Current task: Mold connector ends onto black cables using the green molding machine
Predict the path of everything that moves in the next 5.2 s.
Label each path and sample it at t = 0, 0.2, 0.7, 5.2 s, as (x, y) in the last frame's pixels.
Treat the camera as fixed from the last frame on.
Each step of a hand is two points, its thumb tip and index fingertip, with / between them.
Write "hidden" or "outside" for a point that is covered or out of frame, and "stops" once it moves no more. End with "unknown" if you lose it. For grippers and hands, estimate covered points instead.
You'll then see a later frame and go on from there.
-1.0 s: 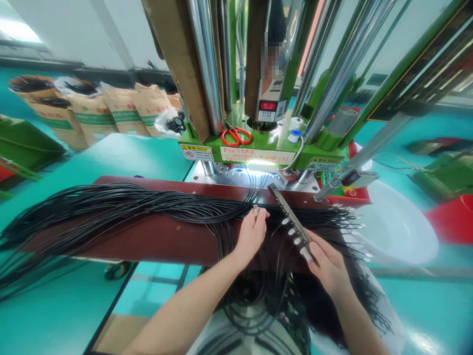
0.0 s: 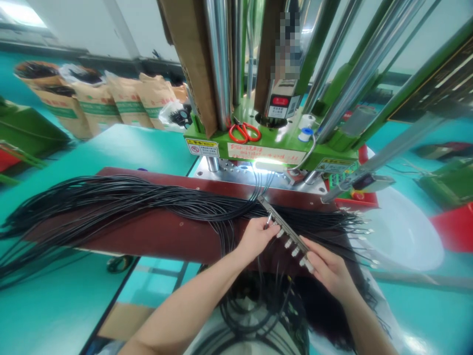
metal connector jig bar: (285, 226) (288, 226) (286, 226) (284, 201)
small bunch of black cables: (277, 266) (279, 265) (280, 264) (283, 221)
small bunch of black cables: (259, 188) (259, 188) (259, 188) (271, 184)
left hand: (280, 225)/(272, 235) (272, 217)/(272, 228) (272, 219)/(265, 235) (279, 169)/(286, 175)

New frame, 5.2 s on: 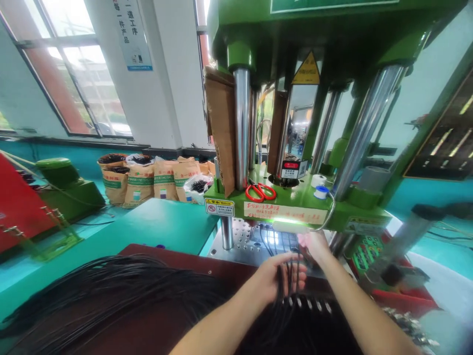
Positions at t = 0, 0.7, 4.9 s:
small bunch of black cables: (312, 325) (312, 325) (296, 266)
small bunch of black cables: (287, 274) (262, 319) (189, 237)
left hand: (292, 255)/(302, 261) (280, 349)/outside (264, 231)/(265, 228)

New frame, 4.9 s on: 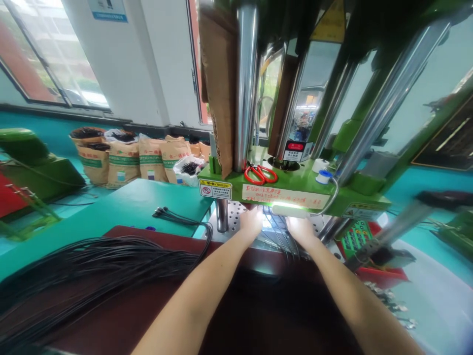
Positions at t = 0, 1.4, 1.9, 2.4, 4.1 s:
small bunch of black cables: (288, 247) (282, 247) (281, 243) (285, 244) (288, 261)
left hand: (260, 214)/(261, 211) (272, 216)/(272, 218) (274, 218)/(274, 212) (273, 218)/(269, 209) unknown
right hand: (288, 217)/(288, 217) (276, 215)/(275, 216) (274, 221)/(274, 215) (274, 218)/(276, 215) (340, 352)/(329, 349)

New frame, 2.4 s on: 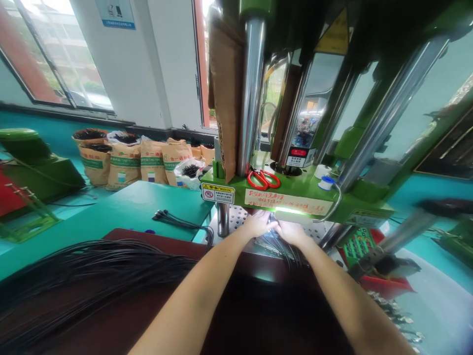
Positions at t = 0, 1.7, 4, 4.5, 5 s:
small bunch of black cables: (285, 250) (293, 272) stops
right hand: (275, 224)/(277, 220) outside unknown

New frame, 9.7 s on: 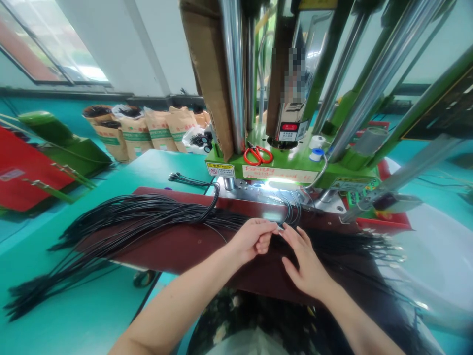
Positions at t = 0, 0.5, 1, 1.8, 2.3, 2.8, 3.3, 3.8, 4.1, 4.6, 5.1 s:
small bunch of black cables: hidden hidden hidden hidden hidden hidden (370, 245) (349, 326) (330, 345) (344, 330) (358, 331)
left hand: (279, 224)/(276, 233) (282, 235)/(278, 245) (285, 239)/(283, 243) (282, 241)/(290, 247) (280, 257)/(286, 246) (313, 250)/(314, 251) (321, 240)/(317, 240) (291, 325)/(293, 326) outside (312, 273)/(313, 277) (310, 264)/(308, 267)
right hand: (289, 256)/(283, 230) (290, 259)/(294, 226) (305, 258)/(302, 218) (301, 262)/(297, 231) (319, 279)/(313, 257) (343, 286)/(337, 279) (374, 281)/(374, 275) (390, 305)/(360, 268) (335, 307)/(306, 298) (353, 287)/(336, 276) (367, 288)/(345, 274)

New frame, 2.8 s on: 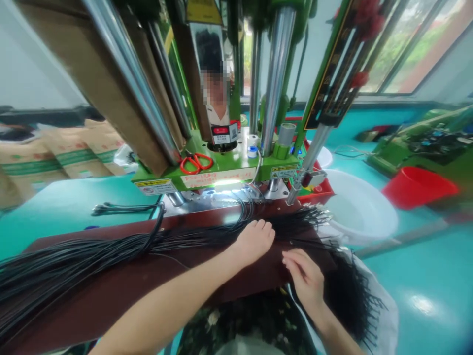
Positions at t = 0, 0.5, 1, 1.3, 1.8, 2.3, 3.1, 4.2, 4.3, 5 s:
metal connector jig bar: hidden hidden hidden hidden hidden hidden hidden (265, 195) (262, 193) (276, 228)
small bunch of black cables: hidden (298, 217) (294, 289) (281, 314) (292, 295) (303, 289) (282, 287) (235, 260) (235, 261) (247, 265)
left hand: (266, 236)/(268, 236) (263, 226)/(261, 227) (253, 314)/(256, 313) outside/(261, 348) (265, 257)/(268, 260) (260, 251)/(259, 254) (289, 298)/(294, 305) (242, 238)/(245, 248) (241, 238)/(244, 248) (259, 246)/(257, 252)
right hand: (290, 258)/(284, 254) (309, 244)/(309, 239) (314, 259)/(294, 238) (276, 280)/(254, 284) (294, 256)/(283, 252) (305, 251)/(290, 247) (276, 277)/(259, 263) (268, 202)/(264, 189) (266, 202)/(262, 187) (285, 244)/(288, 249)

